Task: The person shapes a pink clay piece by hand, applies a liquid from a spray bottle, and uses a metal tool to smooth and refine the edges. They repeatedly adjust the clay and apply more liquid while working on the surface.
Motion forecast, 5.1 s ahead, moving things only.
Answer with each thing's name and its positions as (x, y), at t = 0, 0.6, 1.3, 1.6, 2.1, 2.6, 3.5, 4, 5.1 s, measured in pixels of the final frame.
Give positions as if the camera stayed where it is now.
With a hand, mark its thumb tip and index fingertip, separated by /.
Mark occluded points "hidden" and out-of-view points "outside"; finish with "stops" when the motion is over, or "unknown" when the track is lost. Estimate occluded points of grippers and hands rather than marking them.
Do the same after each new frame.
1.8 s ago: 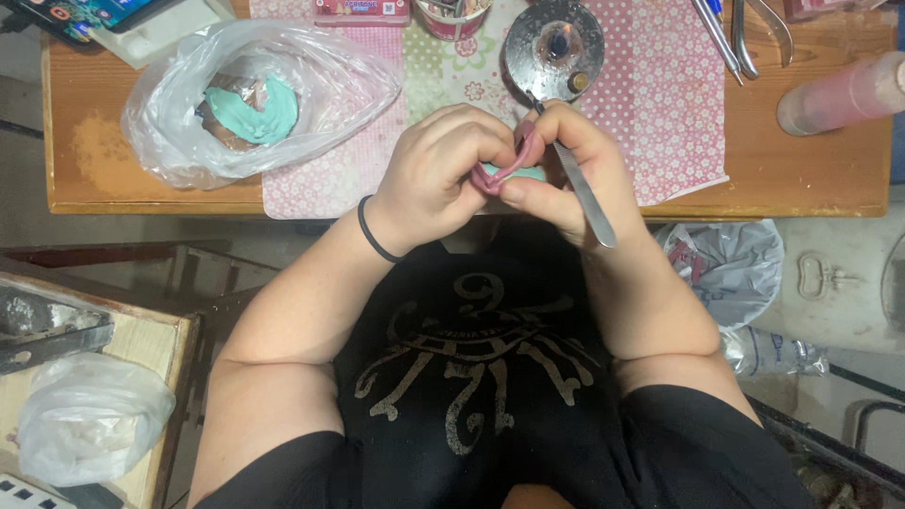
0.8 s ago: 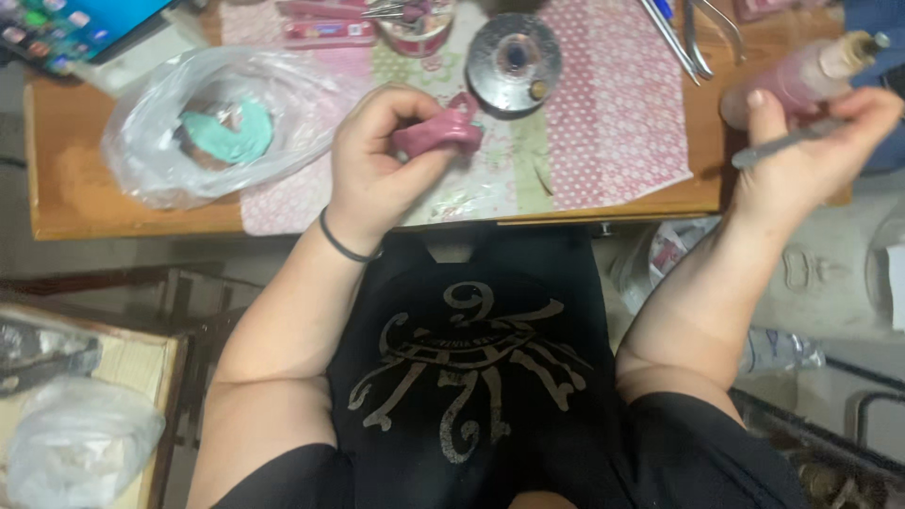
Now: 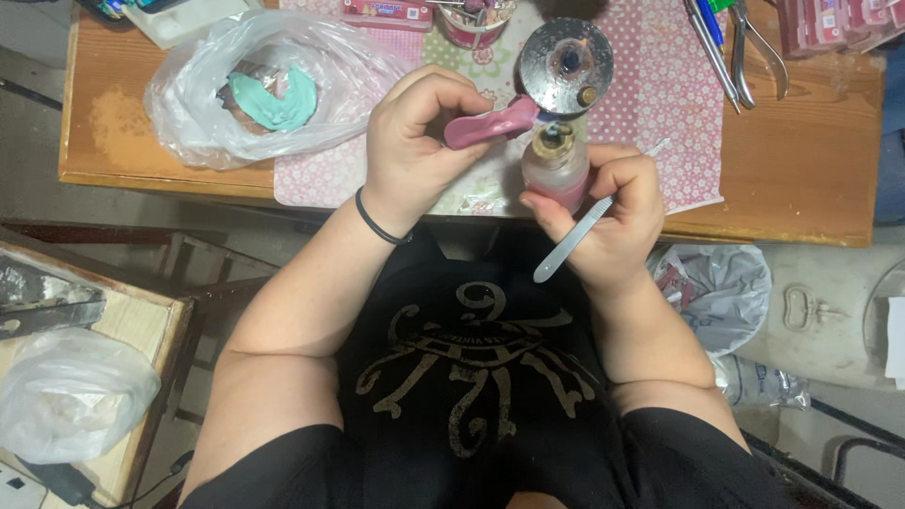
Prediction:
pink and teal clay piece: (491, 126) (488, 127) (502, 137) (505, 143) (504, 142) (504, 148) (498, 145) (496, 140) (499, 155)
metal scalpel tool: (594, 216) (641, 211) (836, 217) (663, 188) (633, 175) (629, 193) (612, 212) (601, 219) (624, 194)
nozzle bottle of pink liquid: (556, 163) (609, 157) (759, 85) stops
left hand: (508, 130)/(483, 110) (500, 128)/(482, 114) (522, 151)/(507, 123) (527, 157)/(513, 129) (523, 154)/(517, 130) (527, 166)/(519, 141) (524, 160)/(512, 136) (523, 153)/(505, 128) (517, 175)/(511, 148)
right hand: (527, 197)/(600, 195) (579, 183)/(647, 187) (857, 216)/(881, 141) (623, 172)/(623, 149) (580, 161)/(596, 142) (554, 178)/(586, 177) (551, 181)/(578, 191) (559, 182)/(579, 196) (570, 177)/(586, 174)

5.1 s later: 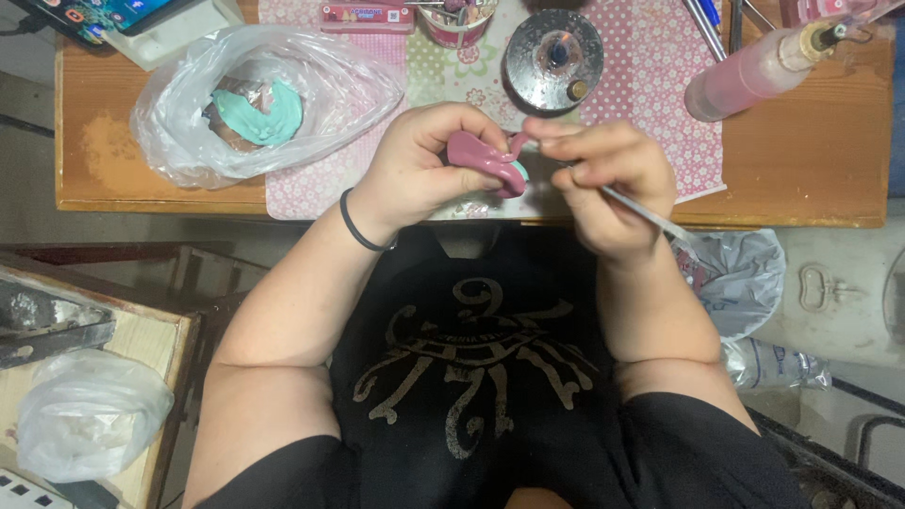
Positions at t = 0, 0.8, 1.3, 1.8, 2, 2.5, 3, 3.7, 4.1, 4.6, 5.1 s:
pink and teal clay piece: (488, 160) (480, 136) (476, 126) (474, 123) (469, 115) (488, 127) (493, 139) (494, 153) (495, 155) (494, 148) (490, 146)
metal scalpel tool: (617, 195) (764, 137) (592, 202) (594, 206) (601, 209) (762, 134) (688, 187) (596, 189) (591, 190) (586, 208) (585, 214)
nozzle bottle of pink liquid: (754, 72) (735, 80) (539, 161) (540, 164) (549, 168) (741, 76) (742, 84) stops
left hand: (508, 180)/(500, 152) (491, 152)/(491, 110) (482, 134)/(481, 96) (482, 133)/(431, 100) (476, 129)/(426, 90) (487, 131)/(490, 85) (492, 139)/(505, 104) (497, 149)/(515, 124) (496, 154)/(507, 133) (493, 147)/(500, 122) (492, 145)/(498, 121)
right hand: (560, 179)/(576, 176) (708, 99)/(784, 113) (521, 199)/(590, 186) (525, 197)/(591, 193) (534, 198)/(599, 194) (704, 100)/(779, 111) (702, 175)/(654, 150) (543, 171)/(572, 172) (541, 175)/(570, 173) (548, 183)/(573, 187) (548, 190)/(570, 197)

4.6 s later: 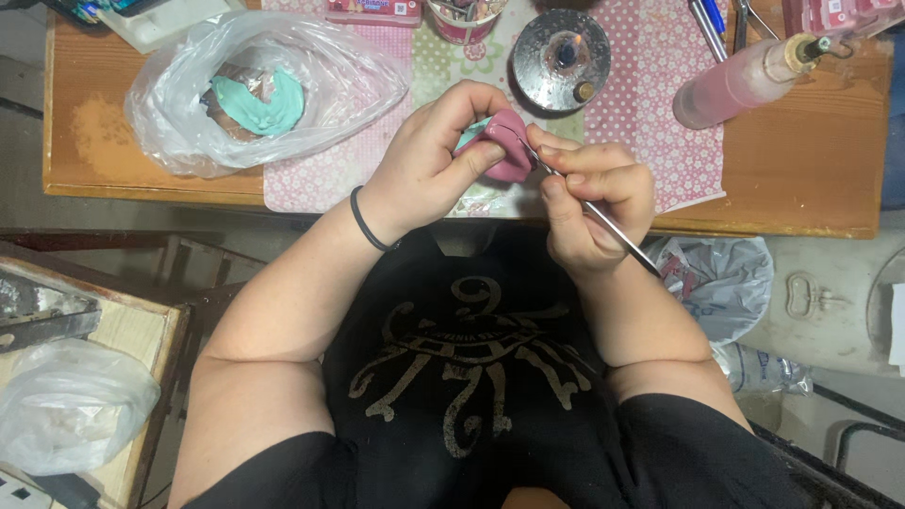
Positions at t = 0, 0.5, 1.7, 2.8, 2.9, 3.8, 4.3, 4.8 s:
pink and teal clay piece: (501, 146) (497, 143) (505, 184) (520, 163) (522, 168) (523, 177) (511, 173) (489, 132)
metal scalpel tool: (591, 209) (590, 215) outside (603, 212) (587, 198) (579, 174) (628, 212) (775, 130)
left hand: (500, 145)/(507, 119) (499, 142)/(505, 118) (508, 190)/(516, 131) (530, 173)/(533, 146) (535, 162)/(523, 150) (507, 162)/(529, 163) (512, 175)/(532, 157) (499, 137)/(503, 102)
right hand: (554, 183)/(580, 187) (554, 190)/(576, 197) outside (549, 218)/(562, 153) (528, 207)/(542, 145) (508, 191)/(537, 173) (569, 181)/(561, 168) (711, 102)/(790, 115)

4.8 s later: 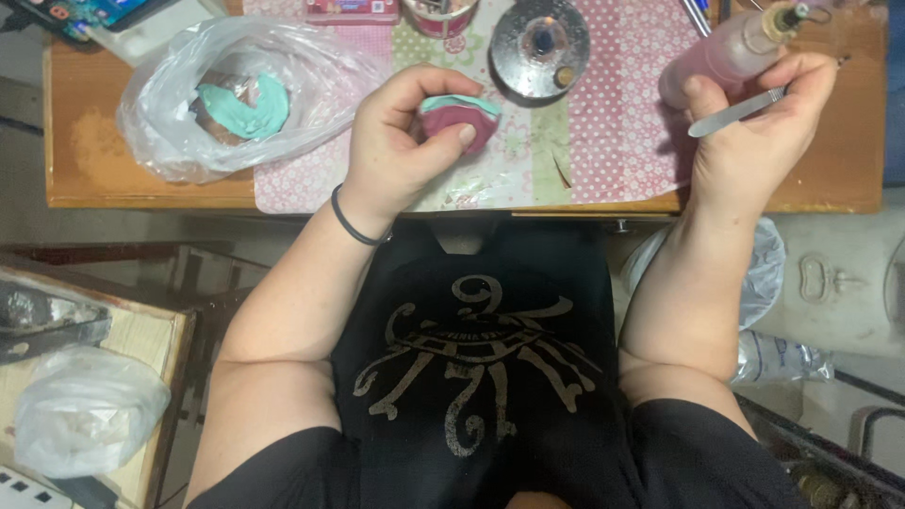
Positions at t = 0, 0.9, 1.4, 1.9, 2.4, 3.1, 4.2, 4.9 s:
pink and teal clay piece: (458, 122) (479, 117) (478, 114) (491, 117) (484, 140) (470, 121) stops
metal scalpel tool: (756, 103) (593, 188) (601, 188) (662, 175) (789, 143) (575, 175) (569, 180) (562, 180)
nozzle bottle of pink liquid: (727, 61) (544, 153) (552, 153) (616, 137) (726, 72) stops
left hand: (470, 126)/(470, 90) (489, 135)/(497, 87) (495, 130)/(498, 90) (497, 130)/(508, 105) (514, 134)/(495, 126) (484, 115)/(475, 107) (497, 130)/(473, 120) (492, 122)/(484, 112)
right hand: (689, 79)/(771, 87) (513, 185)/(587, 181) (524, 179)/(593, 185) (595, 163)/(654, 160) (756, 89)/(818, 112) (519, 142)/(526, 136) (523, 157)/(548, 165) (522, 155)/(544, 158)

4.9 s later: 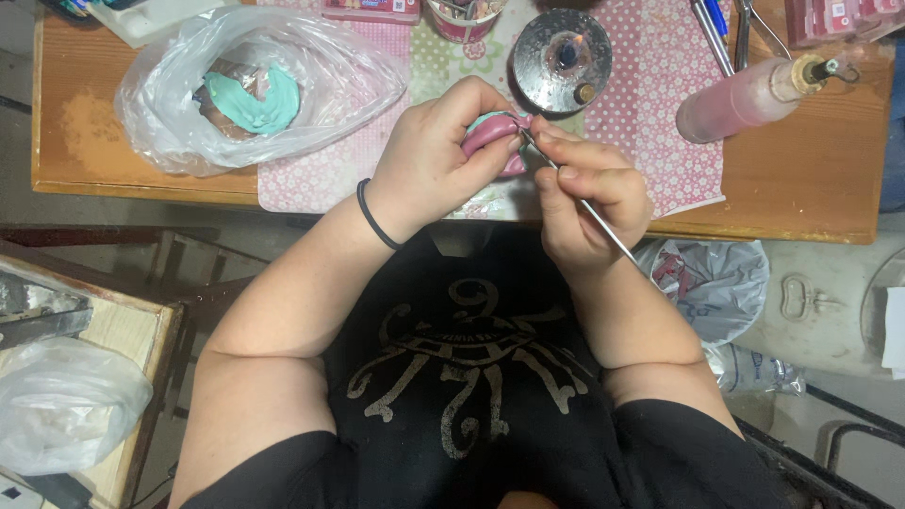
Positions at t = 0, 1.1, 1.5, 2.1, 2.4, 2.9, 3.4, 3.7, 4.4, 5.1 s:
pink and teal clay piece: (493, 140) (493, 149) (491, 153) (490, 158) (493, 162) (516, 169) (499, 157) (487, 145) (508, 90) (510, 92)
metal scalpel tool: (584, 202) (577, 211) (580, 216) (624, 214) (584, 196) (581, 224) (748, 280) (851, 303) (734, 185) (601, 211)
nozzle bottle of pink liquid: (745, 99) (745, 99) (745, 99) (745, 99) (745, 99) (745, 99) (745, 99) (745, 99) (715, 129) (560, 158)
left hand: (514, 137)/(506, 126) (511, 137)/(503, 127) (511, 141)/(504, 135) (515, 145)/(507, 133) (516, 155)/(515, 139) (533, 177)/(525, 127) (511, 145)/(525, 127) (506, 142)/(501, 116) (493, 139)/(497, 51) (493, 147)/(490, 53)
right hand: (544, 174)/(568, 179) (540, 179)/(559, 187) (542, 184)/(564, 196) (600, 192)/(588, 168) (526, 160)/(562, 171) (561, 174)/(579, 211) (741, 213)/(763, 259) (852, 298)/(885, 291) (692, 144)/(764, 157) (529, 184)/(606, 188)

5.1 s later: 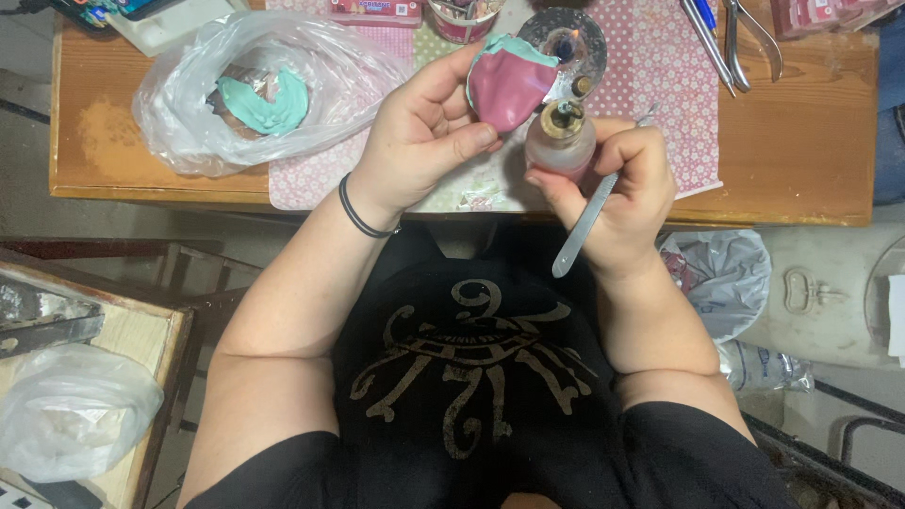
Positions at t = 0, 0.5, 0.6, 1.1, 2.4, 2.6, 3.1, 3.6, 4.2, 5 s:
pink and teal clay piece: (511, 83) (511, 87) (511, 86) (516, 91) (500, 120) (501, 120) (497, 124) stops
metal scalpel tool: (602, 194) (608, 191) (612, 192) (605, 194) (646, 170) (598, 156) (569, 176) (567, 174) (565, 180) (571, 192)
nozzle bottle of pink liquid: (561, 146) (569, 139) (573, 138) (567, 141) (721, 81) stops
left hand: (496, 137)/(491, 46) (498, 140)/(493, 54) (497, 140)/(491, 54) (503, 141)/(505, 56) (496, 130)/(501, 84) (504, 134)/(509, 85) (511, 141)/(519, 85) (510, 140)/(518, 87) stops
right hand: (531, 171)/(606, 171) (547, 163)/(611, 169) (548, 162)/(615, 168) (546, 164)/(607, 173) (622, 147)/(629, 128) (568, 140)/(581, 121) (526, 143)/(551, 152) (527, 138)/(553, 155) (529, 141)/(556, 163) (528, 148)/(555, 170)

